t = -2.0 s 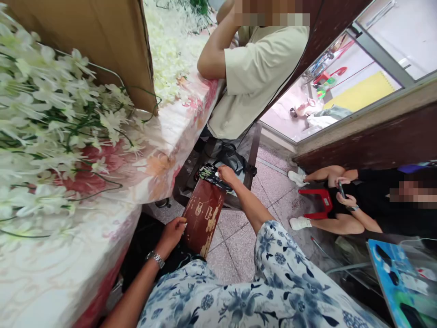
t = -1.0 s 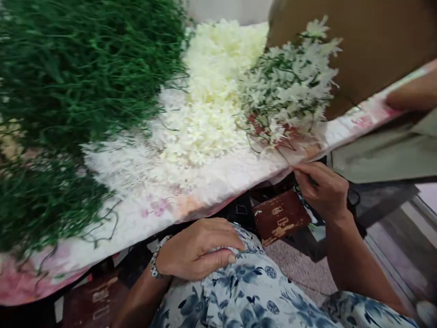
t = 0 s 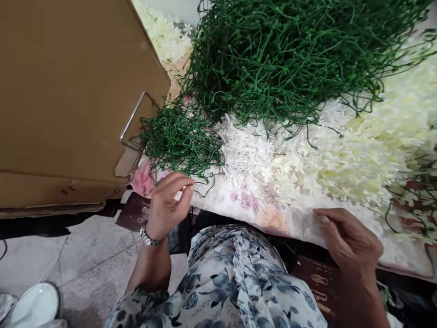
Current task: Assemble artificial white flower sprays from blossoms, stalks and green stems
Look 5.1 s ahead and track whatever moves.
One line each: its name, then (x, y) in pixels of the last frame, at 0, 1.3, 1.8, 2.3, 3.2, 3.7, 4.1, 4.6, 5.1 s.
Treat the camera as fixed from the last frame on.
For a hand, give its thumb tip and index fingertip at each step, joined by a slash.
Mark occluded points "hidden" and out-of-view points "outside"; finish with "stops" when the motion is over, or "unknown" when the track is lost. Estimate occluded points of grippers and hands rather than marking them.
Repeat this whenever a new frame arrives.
thin green plastic stem: (203, 187) (226, 206) (273, 229) (274, 224) (273, 208) (278, 225) (280, 229) stops
white artificial blossom: hidden hidden hidden hidden (308, 211) (303, 231) (299, 233) (295, 234) (293, 233)
left hand: (191, 188)/(196, 186) (210, 226)/(216, 228) (257, 237)/(271, 232) (270, 226)/(279, 227) (282, 211)/(281, 211) (288, 227)/(292, 228) (290, 233)/(299, 236) (286, 231)/(292, 237) (285, 230)/(292, 237)

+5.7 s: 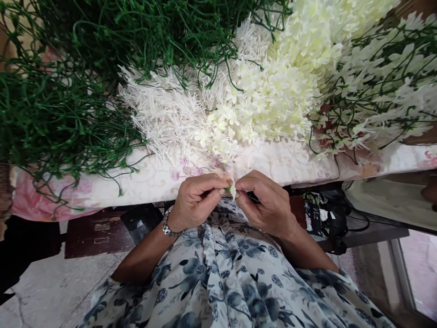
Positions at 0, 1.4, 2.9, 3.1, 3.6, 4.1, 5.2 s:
thin green plastic stem: (226, 190) (220, 188) (220, 193) (215, 191) (208, 179) (209, 178) (224, 183)
white artificial blossom: (233, 190) (224, 184) (200, 200) (201, 197) (191, 184) (192, 181) (210, 187)
white artificial blossom: hidden hidden hidden hidden hidden (245, 145) (231, 184)
left hand: (224, 190)/(231, 192) (217, 183)/(221, 183) (220, 199)/(219, 199) (221, 193)/(228, 188) (208, 180)/(208, 178) (208, 178)/(208, 177) (223, 184)/(221, 182)
right hand: (240, 192)/(235, 193) (240, 189)/(236, 183) (240, 199)/(229, 198) (231, 202)/(219, 197) (243, 161)/(242, 153) (248, 150)/(244, 151) (240, 187)/(234, 188)

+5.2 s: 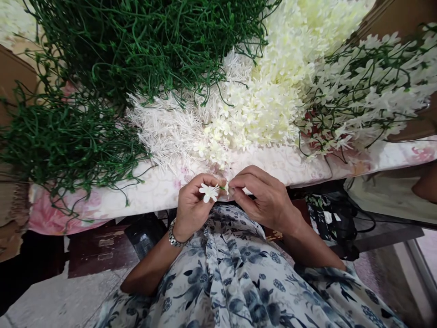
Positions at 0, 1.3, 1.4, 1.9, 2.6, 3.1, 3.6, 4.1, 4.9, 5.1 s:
thin green plastic stem: (222, 188) (221, 189) (221, 188) (220, 188) (216, 188) (217, 191) (220, 192) (221, 193) (221, 186) (232, 184)
white artificial blossom: (209, 192) (211, 192) (211, 191) (212, 192) (204, 192) (205, 198) (207, 201) (213, 198) (212, 189) (212, 204)
white artificial blossom: (227, 188) (226, 187) (225, 186) (223, 186) (223, 185) (225, 189) (227, 190) (225, 187) (225, 183) (241, 186)
left hand: (221, 189)/(219, 187) (219, 192)/(220, 191) (219, 191)/(220, 191) (217, 194)/(220, 190) (219, 191)/(221, 194) (221, 192)/(222, 191) (221, 195)/(225, 194) (220, 193)/(224, 194) (222, 188)/(224, 192) (231, 199)/(231, 176)
right hand: (236, 190)/(231, 192) (234, 189)/(227, 190) (234, 189)/(227, 189) (231, 188)/(226, 189) (231, 190)/(225, 190) (236, 195)/(231, 193) (236, 192)/(230, 192) (234, 188)/(228, 193) (233, 186)/(227, 189) (250, 186)/(246, 190)

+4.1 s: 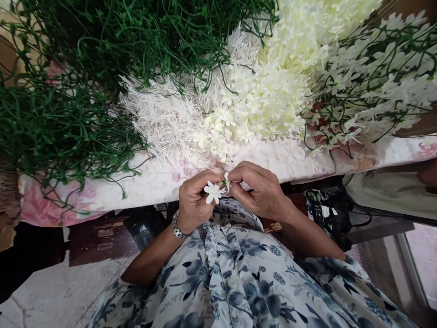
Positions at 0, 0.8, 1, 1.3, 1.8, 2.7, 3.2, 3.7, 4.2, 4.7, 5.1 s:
thin green plastic stem: (222, 187) (222, 180) (233, 178) (374, 136) hidden hidden hidden hidden hidden hidden hidden
white artificial blossom: (213, 192) (213, 183) (213, 198) (354, 149) hidden hidden hidden hidden hidden hidden hidden
white artificial blossom: (227, 180) (226, 176) (244, 180) (396, 124) hidden hidden hidden hidden hidden hidden hidden
white artificial blossom: hidden hidden hidden hidden hidden hidden (226, 147) (221, 157) (217, 160) (223, 175) (230, 174)
left hand: (221, 187)/(225, 188) (223, 182)/(225, 186) (232, 194)/(233, 170) (221, 192)/(226, 167) (217, 187)/(227, 178) (187, 176)/(197, 167) (205, 169)/(215, 158) (212, 160)/(218, 165) (207, 166)/(215, 167) (213, 179)/(225, 179) (125, 186)/(129, 175)
right hand: (236, 182)/(230, 187) (235, 180)/(228, 183) (253, 180)/(248, 184) (392, 126)/(396, 122) (425, 132)/outside (228, 143)/(224, 137) (238, 145)/(233, 144) (229, 164)/(225, 159) (227, 164)/(219, 160) (231, 176)/(226, 179) (235, 176)/(232, 177)

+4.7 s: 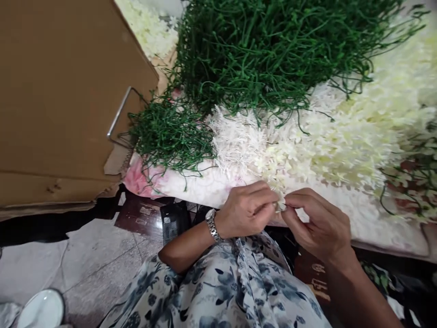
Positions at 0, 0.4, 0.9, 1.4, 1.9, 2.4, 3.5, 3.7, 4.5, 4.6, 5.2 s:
thin green plastic stem: (207, 168) (205, 169) (206, 174) (219, 179) (217, 181) (220, 192) (255, 207) stops
white artificial blossom: (281, 202) (288, 204) (286, 200) (290, 200) (294, 204) (291, 211) (268, 220) (267, 216) (263, 213) (263, 213) (267, 213)
left hand: (270, 202)/(281, 206) (197, 181)/(202, 174) (196, 188)/(205, 183) (215, 186)/(216, 184) (216, 185)/(217, 189) (221, 199)/(227, 198) (259, 220)/(268, 223) (258, 216)/(266, 220) (257, 212)/(262, 218) (258, 212)/(261, 218) (261, 214)/(260, 216)
right hand: (287, 206)/(284, 207) (291, 207)/(291, 207) (289, 203)/(288, 210) (294, 205)/(292, 206) (297, 208)/(296, 207) (296, 213)/(293, 215) (277, 226)/(274, 230) (275, 223)/(269, 224) (269, 217)/(261, 214) (270, 217)/(261, 214) (275, 222)/(271, 219)

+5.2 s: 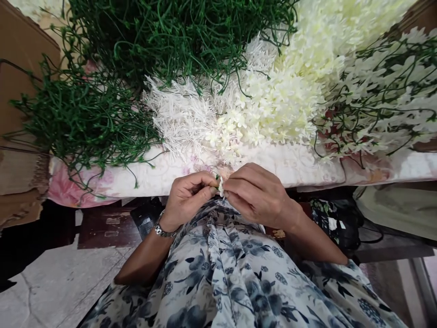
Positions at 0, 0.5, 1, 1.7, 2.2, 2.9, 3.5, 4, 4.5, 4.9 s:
thin green plastic stem: (216, 181) (219, 182) (217, 182) (209, 186) (215, 187) (218, 182) (215, 178) (221, 177) (226, 183) (226, 185)
white artificial blossom: (221, 186) (224, 183) (221, 182) (215, 185) (221, 187) (234, 206) (234, 196) (232, 195) (237, 214) (239, 215)
white artificial blossom: hidden hidden hidden hidden hidden hidden hidden (239, 153) (244, 179) (240, 180)
left hand: (217, 189)/(217, 191) (216, 186)/(217, 191) (215, 185)/(215, 192) (214, 187)/(213, 187) (217, 187)/(217, 191) (205, 181)/(209, 176) (215, 169)/(214, 171) (217, 171)/(221, 171) (223, 172)/(228, 173) (222, 177)/(229, 176)
right hand: (229, 192)/(224, 191) (232, 185)/(225, 187) (229, 184)/(225, 189) (224, 190)/(219, 191) (228, 190)/(225, 195) (242, 214)/(235, 211) (248, 195)/(241, 186) (248, 153)/(245, 157) (253, 182)/(247, 183) (250, 184)/(245, 184)

